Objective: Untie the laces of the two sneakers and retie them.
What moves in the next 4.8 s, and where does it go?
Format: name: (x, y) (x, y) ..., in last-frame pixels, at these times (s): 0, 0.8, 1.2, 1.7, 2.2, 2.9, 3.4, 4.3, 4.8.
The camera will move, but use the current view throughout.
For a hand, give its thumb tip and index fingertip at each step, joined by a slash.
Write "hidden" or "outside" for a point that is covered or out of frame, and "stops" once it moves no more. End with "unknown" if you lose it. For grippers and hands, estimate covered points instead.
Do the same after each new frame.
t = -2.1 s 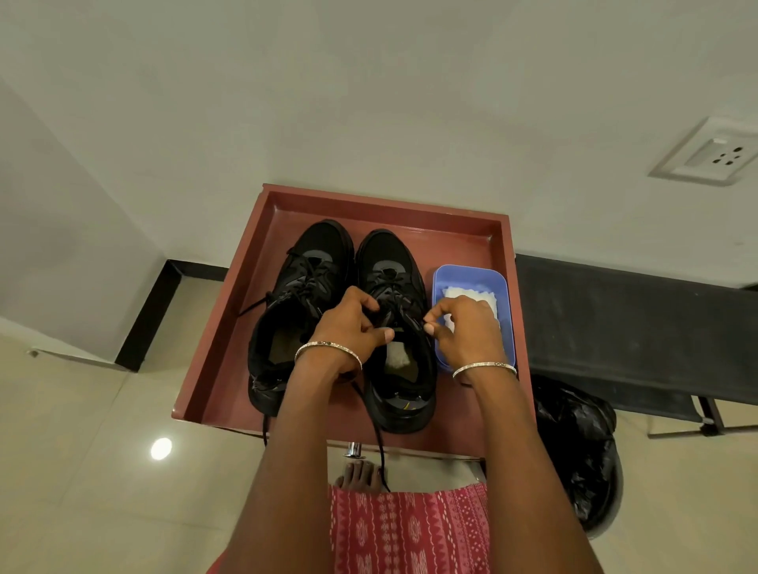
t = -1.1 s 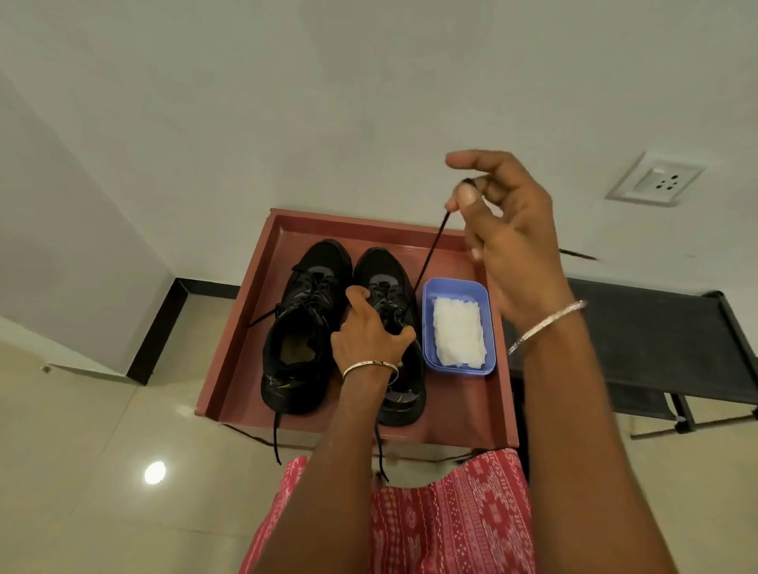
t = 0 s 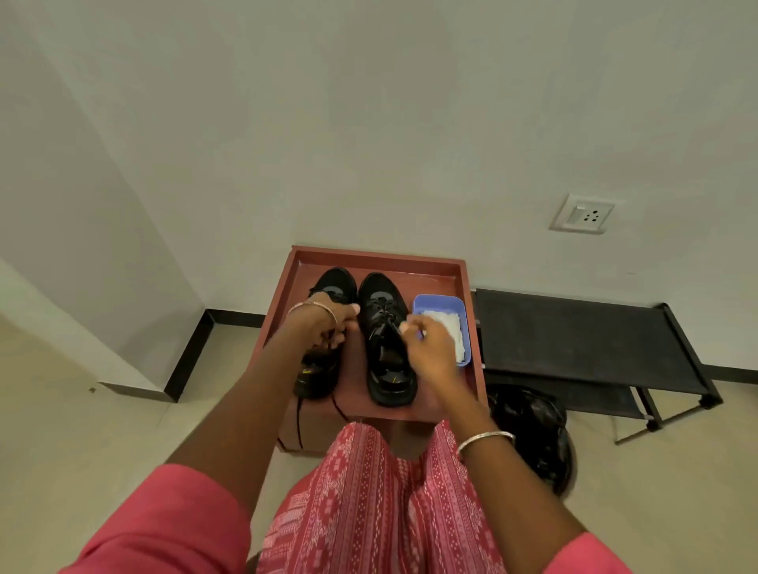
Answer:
black shoelace: (384, 320) (381, 228) (373, 213) (389, 251) (403, 246) (409, 240) (416, 242) (402, 260) (396, 272)
left hand: (358, 308)/(351, 329) (369, 126)/(374, 159) (366, 84)/(360, 129) (374, 24)/(425, 112) (429, 98)/(433, 89) (439, 61)/(437, 59) (449, 72)/(454, 70) (482, 101)/(462, 101) (432, 126)/(455, 127)
right hand: (403, 324)/(406, 331) (373, 343)/(401, 340) (374, 340)/(406, 336) (439, 273)/(434, 277) (473, 94)/(447, 132) (454, 62)/(460, 99) (454, 62)/(465, 86) (477, 73)/(452, 114) (471, 110)/(468, 136)

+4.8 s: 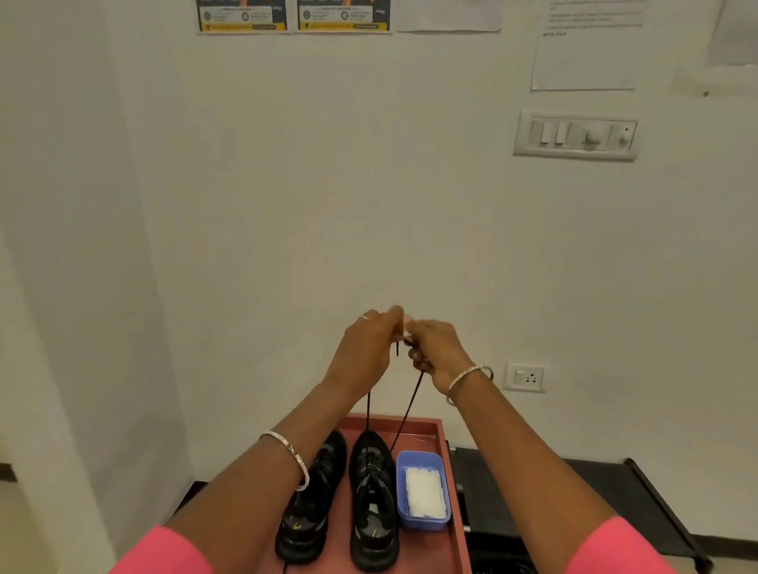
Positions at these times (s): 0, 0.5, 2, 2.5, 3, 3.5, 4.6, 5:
black shoelace: (368, 412) (374, 385) (372, 469) (372, 471) (371, 475) (371, 478) (369, 474) (369, 471)
left hand: (384, 331)/(394, 332) (385, 318)/(388, 318) (298, 428)/(292, 444) (359, 479)/(360, 475) (357, 476)/(352, 479) (352, 475)/(347, 478) (349, 453)/(356, 460) (352, 454)/(361, 458)
right hand: (405, 322)/(405, 334) (393, 322)/(399, 329) (472, 464)/(470, 472) (388, 485)/(387, 481) (390, 479)/(388, 483) (389, 481)/(391, 485) (397, 463)/(388, 458) (393, 463)/(383, 454)

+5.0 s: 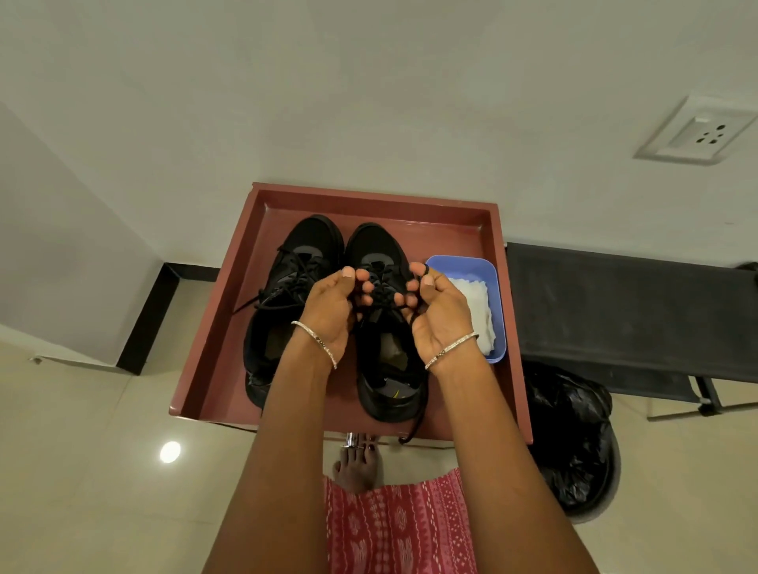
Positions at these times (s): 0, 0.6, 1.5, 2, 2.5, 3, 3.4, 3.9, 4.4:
black shoelace: (384, 296) (383, 275) (389, 271) (392, 278) (371, 285) (379, 288) (387, 293) stops
left hand: (352, 270)/(370, 278) (383, 281)/(380, 277) (390, 285)/(378, 284) (383, 282)/(377, 280) (373, 280)/(377, 284) (363, 282)/(359, 286) (364, 272)/(358, 278) stops
right hand: (424, 281)/(408, 269) (398, 276)/(412, 275) (399, 265)/(394, 273) (402, 258)/(400, 258) (384, 311)/(378, 281) (407, 285)/(408, 287) (414, 310)/(411, 308) (411, 297)/(409, 297) (409, 306)/(403, 302)

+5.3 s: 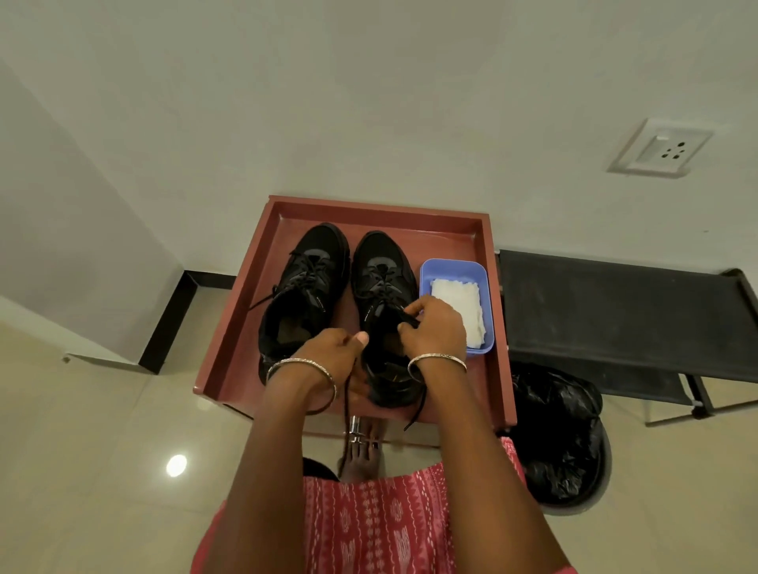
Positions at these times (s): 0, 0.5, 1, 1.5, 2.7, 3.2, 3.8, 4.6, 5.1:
black sneaker: (300, 303) (300, 303) (303, 302) (316, 319) stops
black shoelace: (302, 282) (302, 282) (302, 282) (315, 296) (319, 292) (318, 295) (319, 285) (311, 297) (313, 300)
left hand: (364, 333)/(360, 351) (375, 307)/(367, 305) (282, 311)/(271, 293) (282, 332)/(296, 317) (311, 301)/(313, 289) (312, 296)/(309, 293) (309, 290)/(314, 290) (303, 315)/(301, 303) (300, 316)/(300, 304)
right hand: (397, 321)/(408, 309) (419, 318)/(442, 322) (307, 310)/(323, 286) (344, 287)/(341, 287) (331, 289)/(326, 290) (326, 291)/(323, 290) (335, 288)/(328, 285) (327, 296)/(322, 297) (324, 301)/(318, 298)

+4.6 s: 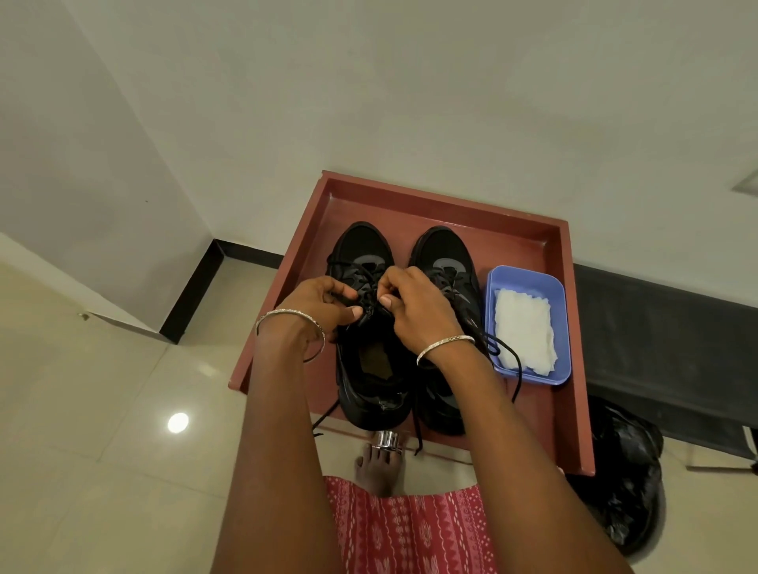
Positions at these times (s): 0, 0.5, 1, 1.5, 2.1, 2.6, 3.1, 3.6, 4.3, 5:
black sneaker: (368, 322) (369, 324) (370, 321) (370, 319) (370, 313) (372, 312) (372, 312) (372, 312) (371, 312) (377, 302)
black shoelace: (370, 295) (371, 299) (374, 285) (375, 291) (378, 283) (381, 286) (377, 285) (380, 286) (379, 285) (403, 241)
left hand: (359, 315)/(357, 300) (355, 316)/(356, 301) (374, 322)/(360, 291) (376, 320)/(360, 290) (388, 316)/(363, 279) (366, 292)/(370, 290) (351, 278)/(364, 278) (362, 280)/(369, 278) (371, 320)/(353, 308) (356, 300)/(353, 294)
right hand: (387, 297)/(383, 297) (384, 302)/(379, 298) (393, 291)/(385, 288) (387, 291)/(383, 294) (394, 277)/(383, 278) (397, 292)/(387, 286) (397, 299)/(385, 290) (396, 301)/(386, 288) (386, 276)/(386, 283) (419, 239)/(421, 191)

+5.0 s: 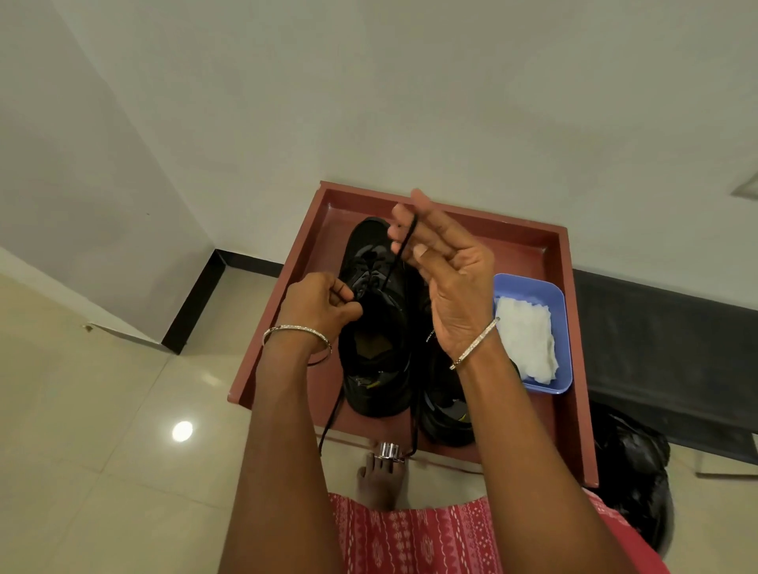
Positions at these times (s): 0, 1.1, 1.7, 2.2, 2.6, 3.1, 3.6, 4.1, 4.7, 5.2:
black sneaker: (375, 312) (380, 309) (378, 309) (375, 320) (374, 318) (373, 309) (373, 314) (376, 351) stops
black shoelace: (399, 253) (480, 212) (457, 108) (438, 241) (366, 256) (380, 159) (354, 148) (364, 208) (428, 176) hidden
left hand: (355, 311)/(351, 305) (403, 312)/(357, 278) (401, 315)/(372, 285) (352, 286)/(333, 332) (353, 137)/(359, 196) outside/(388, 13) outside unknown
right hand: (415, 251)/(416, 203) (544, 169)/(503, 181) outside (547, 40)/(483, 48) (342, 336)/(427, 307) (352, 323)/(403, 296) (342, 330)/(403, 300) (532, 152)/(537, 147) unknown

